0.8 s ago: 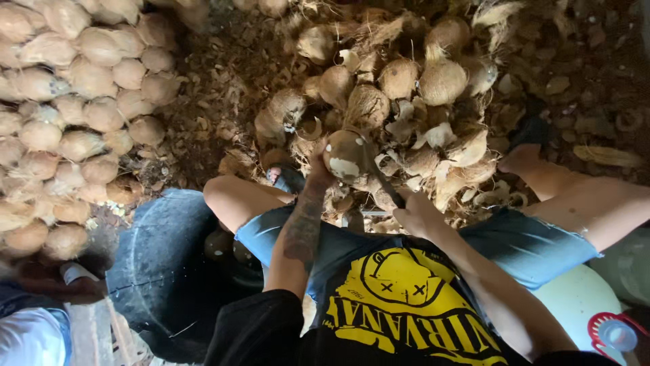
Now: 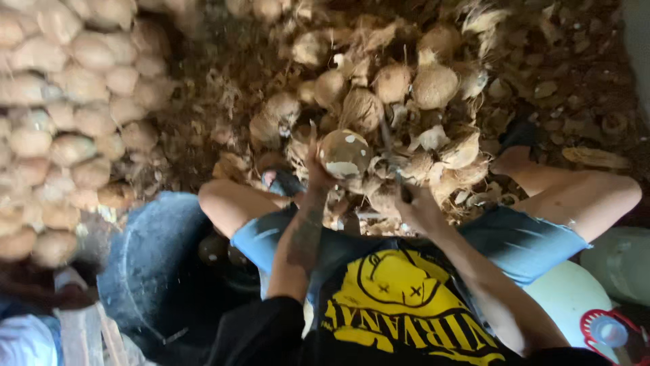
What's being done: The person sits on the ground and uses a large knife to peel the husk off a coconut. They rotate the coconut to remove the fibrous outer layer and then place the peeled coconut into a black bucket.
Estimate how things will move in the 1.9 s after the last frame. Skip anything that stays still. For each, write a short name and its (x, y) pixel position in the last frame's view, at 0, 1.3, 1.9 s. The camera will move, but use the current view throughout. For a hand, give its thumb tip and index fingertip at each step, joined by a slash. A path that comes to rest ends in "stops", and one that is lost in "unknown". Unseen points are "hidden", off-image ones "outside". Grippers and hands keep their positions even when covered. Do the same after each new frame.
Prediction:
large knife: (393, 163) (387, 188) (391, 231)
left hand: (303, 133)/(336, 124) (309, 146)/(325, 139) (319, 141)/(341, 138)
right hand: (394, 209)/(394, 208) (380, 211)/(385, 213) (386, 219)/(390, 212)

